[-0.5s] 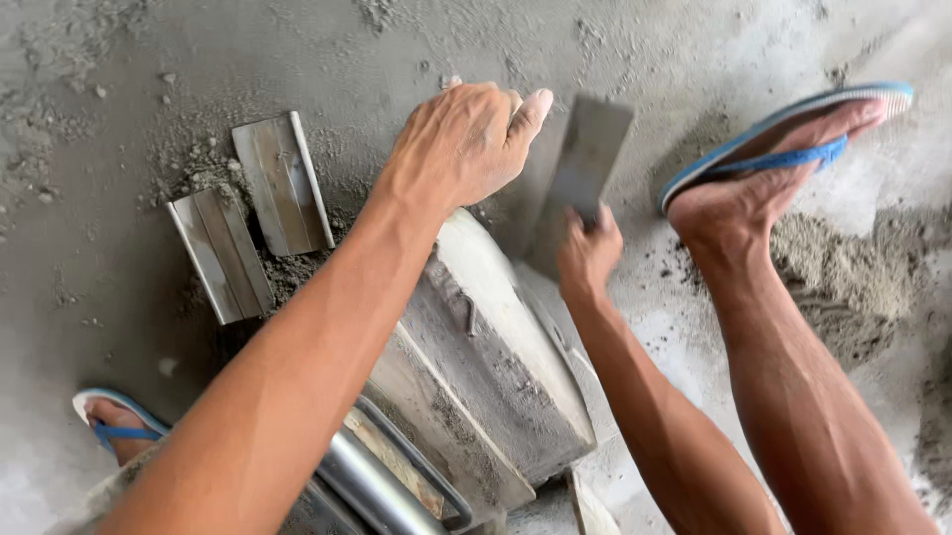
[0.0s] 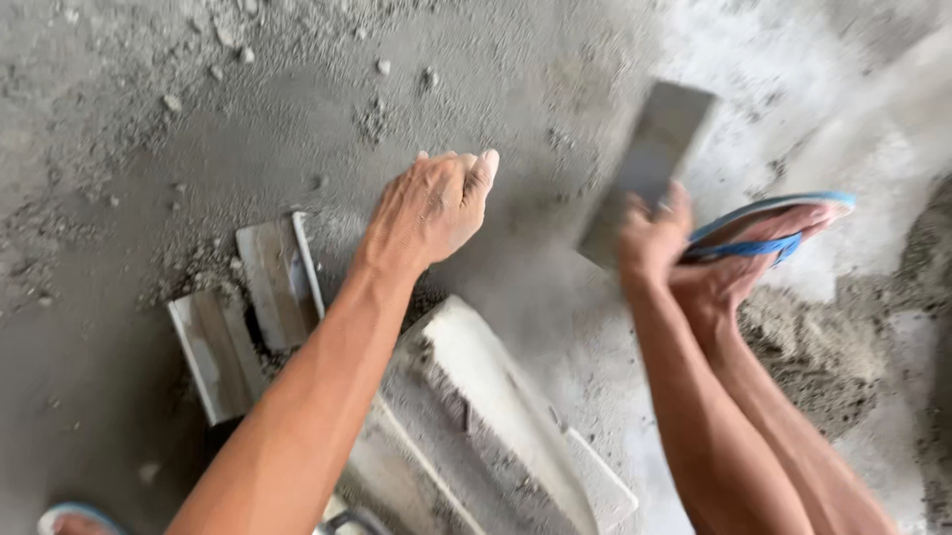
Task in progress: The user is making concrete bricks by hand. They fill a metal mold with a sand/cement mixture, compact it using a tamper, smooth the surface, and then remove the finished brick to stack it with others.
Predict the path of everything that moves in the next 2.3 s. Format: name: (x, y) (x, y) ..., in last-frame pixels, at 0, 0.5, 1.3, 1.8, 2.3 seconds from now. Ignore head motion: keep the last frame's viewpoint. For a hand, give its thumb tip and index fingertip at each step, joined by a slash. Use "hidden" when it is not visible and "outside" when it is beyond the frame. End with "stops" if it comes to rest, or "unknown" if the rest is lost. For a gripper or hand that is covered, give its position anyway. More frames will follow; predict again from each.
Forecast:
flat rectangular metal scraper: (649, 171) (428, 179) (935, 444) outside outside
left hand: (490, 166)/(469, 214) (440, 194)/(436, 247) outside/(934, 460) outside outside
right hand: (614, 208)/(635, 197) (459, 242)/(463, 236) (948, 460)/outside outside outside

